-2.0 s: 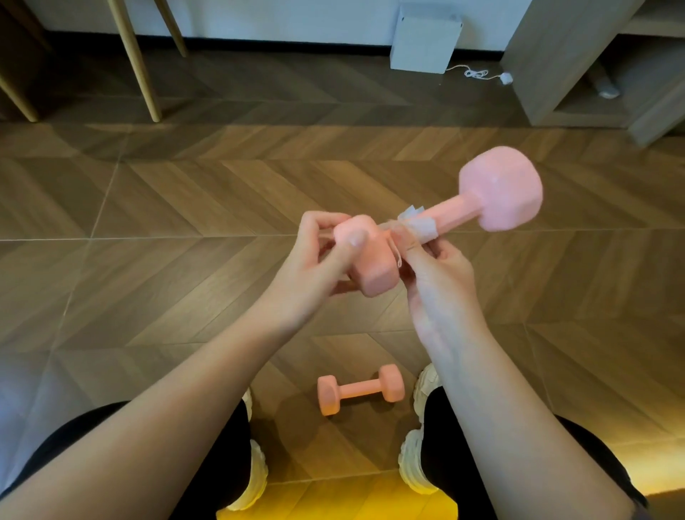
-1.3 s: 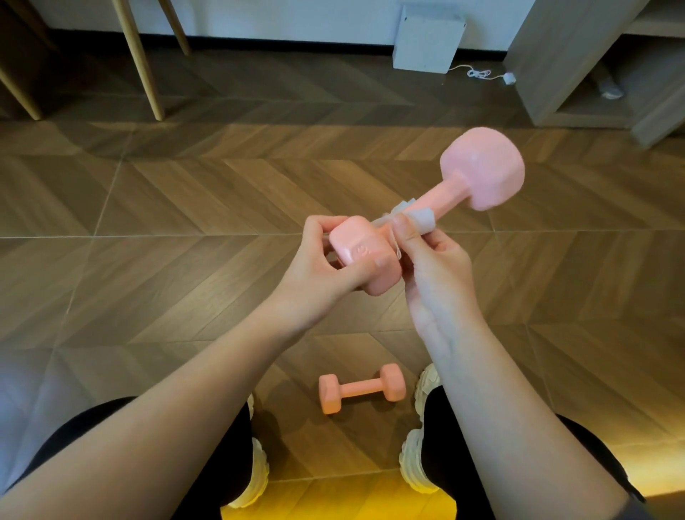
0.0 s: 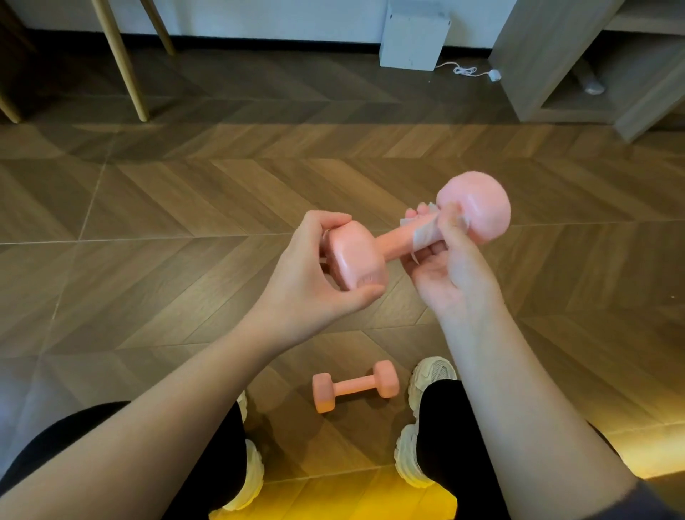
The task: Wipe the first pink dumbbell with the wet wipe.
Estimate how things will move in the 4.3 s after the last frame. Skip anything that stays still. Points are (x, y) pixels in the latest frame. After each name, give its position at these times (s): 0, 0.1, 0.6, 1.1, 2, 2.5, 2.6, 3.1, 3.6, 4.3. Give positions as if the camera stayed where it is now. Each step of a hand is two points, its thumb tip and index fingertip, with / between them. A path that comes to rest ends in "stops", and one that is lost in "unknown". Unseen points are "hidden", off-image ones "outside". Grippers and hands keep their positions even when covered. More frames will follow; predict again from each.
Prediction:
pink dumbbell: (412, 236) (413, 236) (413, 231) (409, 228) (426, 236) (424, 242) (412, 237) (411, 235) stops
white wet wipe: (424, 232) (426, 231) (411, 231) (419, 224) (415, 247) (442, 232) (431, 229) (425, 228) (415, 226) (413, 230)
left hand: (383, 292)/(351, 221) (378, 296)/(359, 220) (377, 291)/(353, 219) (377, 275)/(345, 213) (363, 263)/(376, 265) (364, 267)/(372, 267) (359, 263)/(364, 261) (371, 273)/(352, 239) (382, 296)/(345, 232) (363, 265)/(353, 255)
right hand: (437, 203)/(422, 205) (441, 204)/(419, 208) (396, 213)/(386, 220) (417, 203)/(406, 201) (416, 261)/(395, 248) (462, 221)/(437, 214) (441, 220)/(420, 214) (430, 219)/(423, 215) (415, 220)/(406, 220) (414, 223)/(400, 222)

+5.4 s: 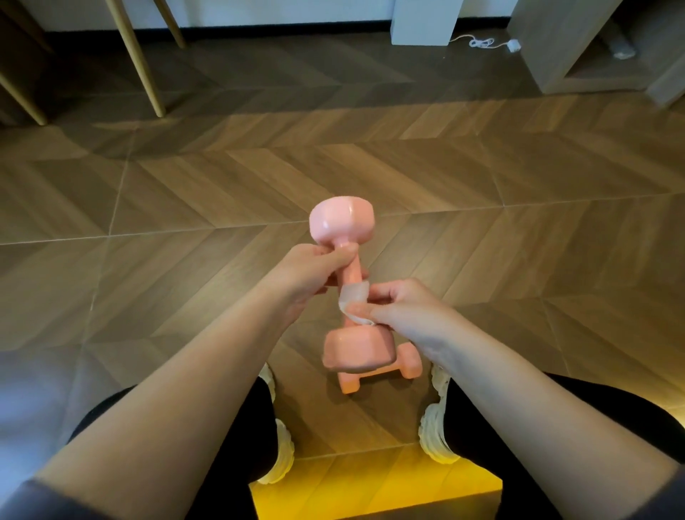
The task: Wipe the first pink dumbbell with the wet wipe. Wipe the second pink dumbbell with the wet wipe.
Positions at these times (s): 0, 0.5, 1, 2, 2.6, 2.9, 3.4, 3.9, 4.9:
pink dumbbell: (351, 284) (353, 242) (339, 209) (341, 212) (383, 216) stops
pink dumbbell: (379, 369) (379, 369) (379, 369) (379, 369) (379, 367) (374, 360) (357, 247) (349, 265) (356, 268)
white wet wipe: (354, 300) (390, 260) (388, 256) (397, 275) (418, 326) (411, 317) (447, 186) (474, 214) (437, 221)
left hand: (355, 248)/(358, 265) (344, 242)/(336, 254) (322, 244)/(313, 252) (325, 259)/(311, 251) (397, 376)/(387, 362) (400, 359)/(388, 356) (410, 239)/(379, 247) (392, 223)/(371, 251) (385, 216)/(373, 272)
right hand: (342, 307)/(341, 305) (382, 259)/(384, 256) (382, 255)/(384, 252) (392, 274)/(394, 272) (416, 324)/(418, 322) (409, 314)/(413, 311) (447, 185)/(439, 178) (535, 173)/(464, 181) (445, 223)/(411, 206)

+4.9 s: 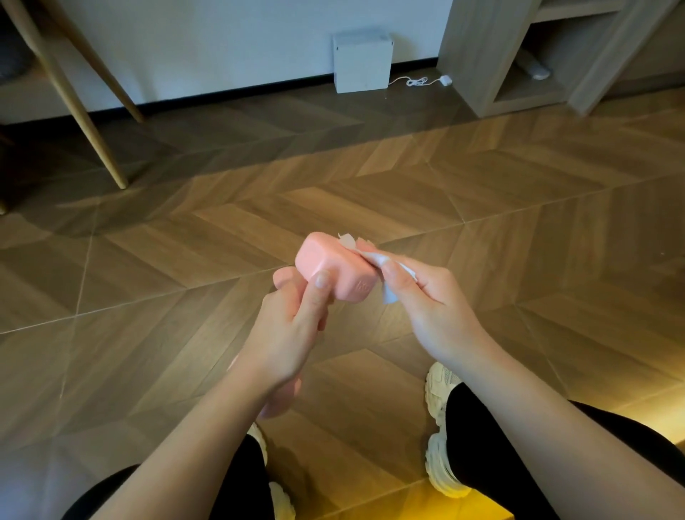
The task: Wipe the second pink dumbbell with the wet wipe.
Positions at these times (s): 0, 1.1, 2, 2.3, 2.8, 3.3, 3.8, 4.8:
pink dumbbell: (305, 322) (316, 332) (318, 341) (314, 333) (311, 327) (307, 329) (314, 341) (311, 338)
white wet wipe: (377, 263) (357, 253) (355, 255) (357, 255) (369, 254) (351, 254) (356, 253) (355, 261)
left hand: (321, 269)/(324, 322) (350, 290)/(360, 323) (338, 275)/(347, 329) (324, 264)/(341, 319) (314, 254)/(330, 317) (312, 255)/(329, 318) (346, 283)/(350, 332) (325, 264)/(341, 323)

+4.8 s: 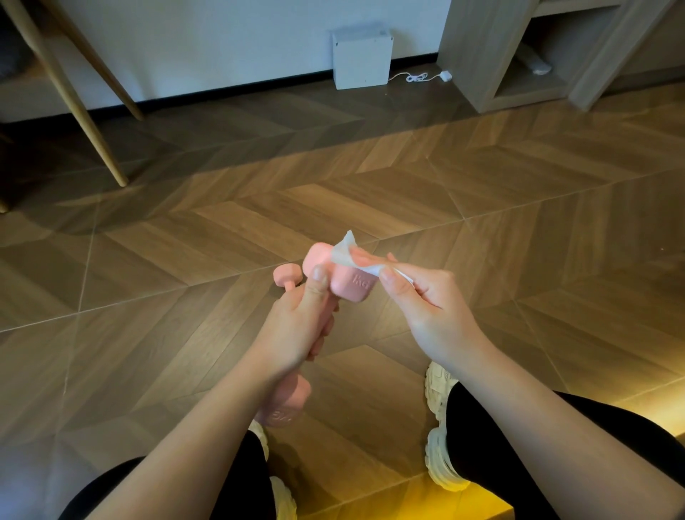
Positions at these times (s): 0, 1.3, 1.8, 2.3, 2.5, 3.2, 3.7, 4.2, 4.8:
pink dumbbell: (310, 332) (301, 323) (302, 335) (301, 331) (302, 322) (268, 291) (240, 259) (252, 273) (250, 267)
white wet wipe: (354, 256) (376, 266) (352, 276) (345, 325) (343, 342) (366, 280) (313, 272) (323, 285) (317, 291)
left hand: (324, 259)/(340, 318) (323, 273)/(320, 321) (354, 306)/(344, 324) (343, 337)/(329, 311) (325, 331)/(322, 305) (281, 252)/(271, 278) (257, 220)/(245, 248) (266, 236)/(254, 262) (247, 224)/(245, 251)
right hand: (381, 270)/(352, 260) (388, 268)/(360, 264) (377, 280)/(349, 277) (352, 329)/(342, 313) (353, 316)/(352, 319) (342, 304)/(341, 278) (311, 263)/(322, 244) (312, 274)/(294, 281) (307, 292)/(299, 263)

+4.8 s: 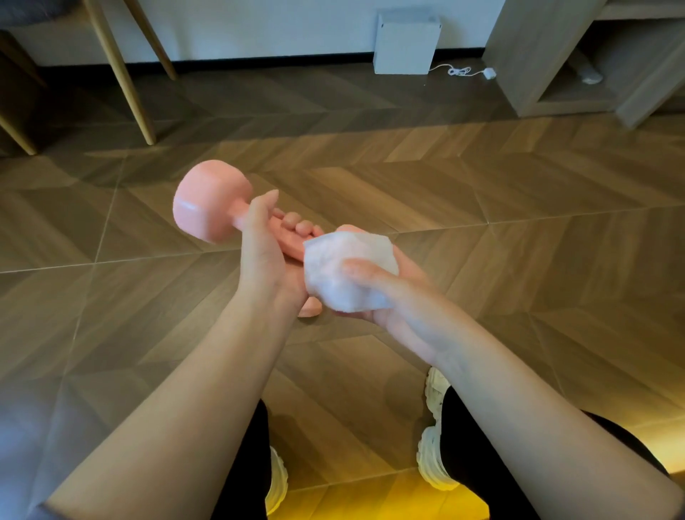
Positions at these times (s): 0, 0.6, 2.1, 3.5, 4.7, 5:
pink dumbbell: (280, 237) (283, 242) (284, 247) (299, 242) (286, 251) (283, 247)
white wet wipe: (348, 270) (345, 272) (346, 279) (370, 261) (346, 283) (351, 272)
left hand: (283, 192)/(279, 219) (287, 204)/(281, 229) (285, 204)/(278, 228) (298, 201)/(292, 223) (277, 206)/(274, 226) (279, 204)/(273, 227)
right hand: (339, 269)/(332, 239) (331, 263)/(338, 247) (333, 275)/(340, 254) (367, 246)/(352, 247) (336, 288)/(340, 249) (343, 258)/(332, 263)

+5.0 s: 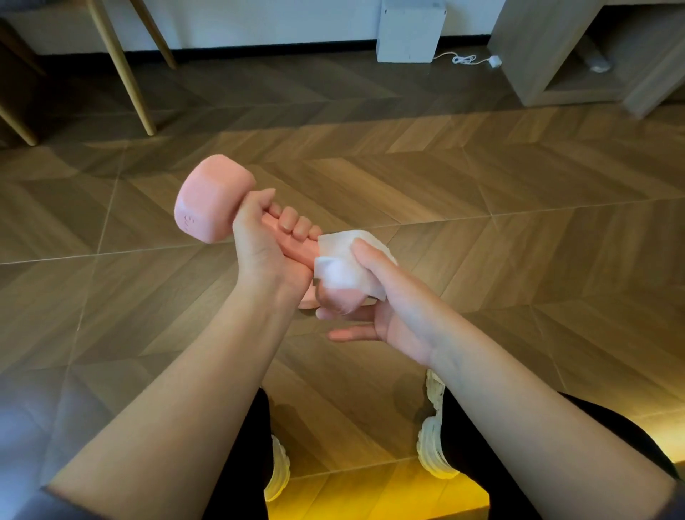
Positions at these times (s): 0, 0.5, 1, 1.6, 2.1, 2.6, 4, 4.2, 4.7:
right hand: (344, 248)/(333, 254) (348, 250)/(338, 244) (349, 248)/(344, 242) (343, 253)/(348, 249) (332, 264)/(345, 248) (346, 266)/(338, 242) (356, 245)/(333, 243) (361, 254)/(340, 243) (351, 255)/(346, 245)

